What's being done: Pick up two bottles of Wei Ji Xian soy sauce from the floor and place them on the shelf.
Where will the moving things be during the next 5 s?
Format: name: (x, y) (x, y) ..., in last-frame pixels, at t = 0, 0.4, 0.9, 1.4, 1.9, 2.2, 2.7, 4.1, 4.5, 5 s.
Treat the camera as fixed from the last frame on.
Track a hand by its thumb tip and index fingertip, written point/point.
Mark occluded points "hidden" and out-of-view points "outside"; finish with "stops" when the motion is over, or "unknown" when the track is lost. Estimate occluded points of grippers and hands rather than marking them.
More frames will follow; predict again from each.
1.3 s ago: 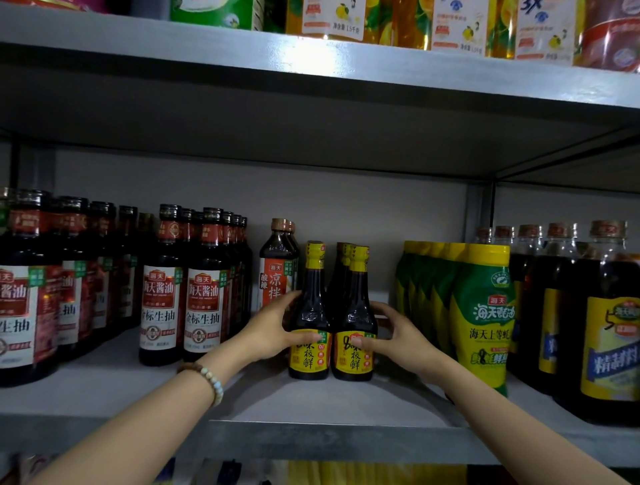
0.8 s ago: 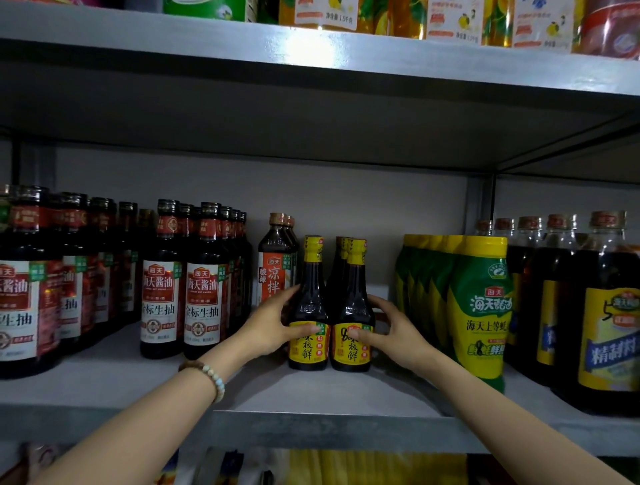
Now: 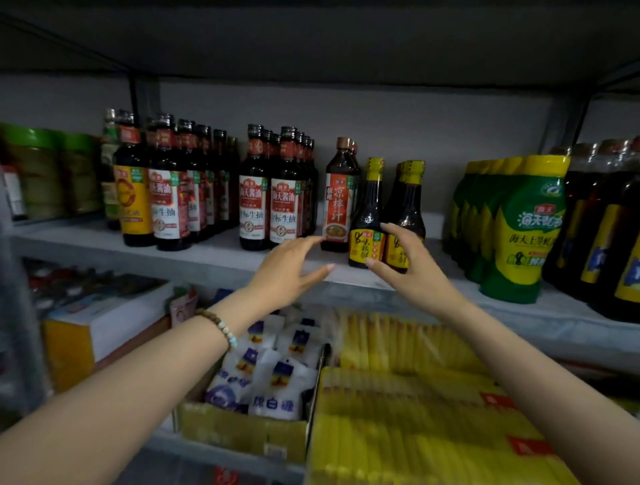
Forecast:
dark soy sauce bottle with yellow cap and label: hidden hidden outside outside outside outside outside (114, 304) (237, 229) (271, 215)
dark soy sauce bottle with yellow cap and label: hidden hidden outside outside outside outside outside (260, 330) (338, 228) (335, 218)
left hand: (334, 264)/(324, 233) (199, 340)/(202, 297) outside outside outside outside outside (166, 137)/(110, 208) (268, 108)/(231, 153) (296, 130)/(277, 159)
right hand: (366, 258)/(380, 222) (247, 351)/(269, 295) outside outside outside outside outside (291, 150)/(306, 216) (344, 117)/(359, 151) (328, 148)/(338, 167)

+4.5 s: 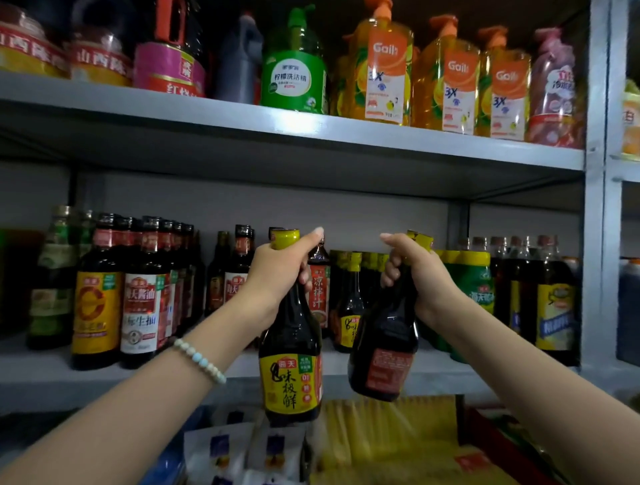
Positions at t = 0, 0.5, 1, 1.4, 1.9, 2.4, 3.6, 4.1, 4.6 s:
dark soy sauce bottle with yellow cap and label: (290, 335) (283, 312) (292, 317) (296, 318) (300, 317) (314, 317) (368, 314) stops
dark soy sauce bottle with yellow cap and label: (390, 325) (348, 309) (347, 315) (348, 315) (346, 316) (352, 316) (400, 314) stops
left hand: (323, 231)/(302, 270) (307, 236)/(296, 261) (313, 248)/(304, 270) (318, 252)/(312, 274) (320, 314)/(301, 293) (328, 341)/(305, 296) (380, 336)/(357, 296) (380, 339)/(351, 298) (385, 342)/(351, 301)
right hand: (378, 237)/(400, 264) (332, 249)/(347, 266) (326, 257)/(340, 275) (330, 267)/(326, 278) (328, 280)/(345, 269) (346, 326)/(344, 298) (398, 325)/(390, 299) (401, 334)/(396, 299) (400, 335)/(396, 299)

